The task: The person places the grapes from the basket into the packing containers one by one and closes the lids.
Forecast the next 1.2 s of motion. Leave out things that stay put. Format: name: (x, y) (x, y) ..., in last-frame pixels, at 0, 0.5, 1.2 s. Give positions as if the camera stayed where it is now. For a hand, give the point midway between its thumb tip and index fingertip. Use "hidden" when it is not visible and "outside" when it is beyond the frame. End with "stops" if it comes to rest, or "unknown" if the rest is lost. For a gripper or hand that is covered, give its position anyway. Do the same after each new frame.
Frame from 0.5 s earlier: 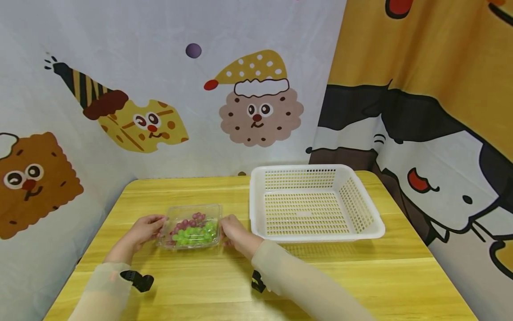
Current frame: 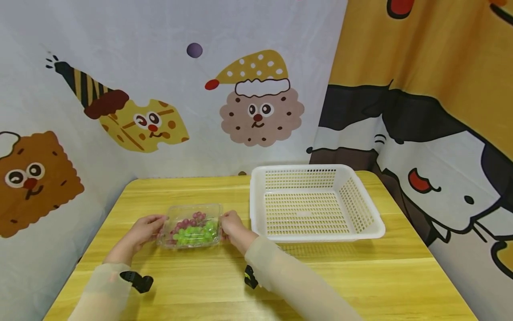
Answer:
left hand: (166, 218) (161, 238) (162, 247)

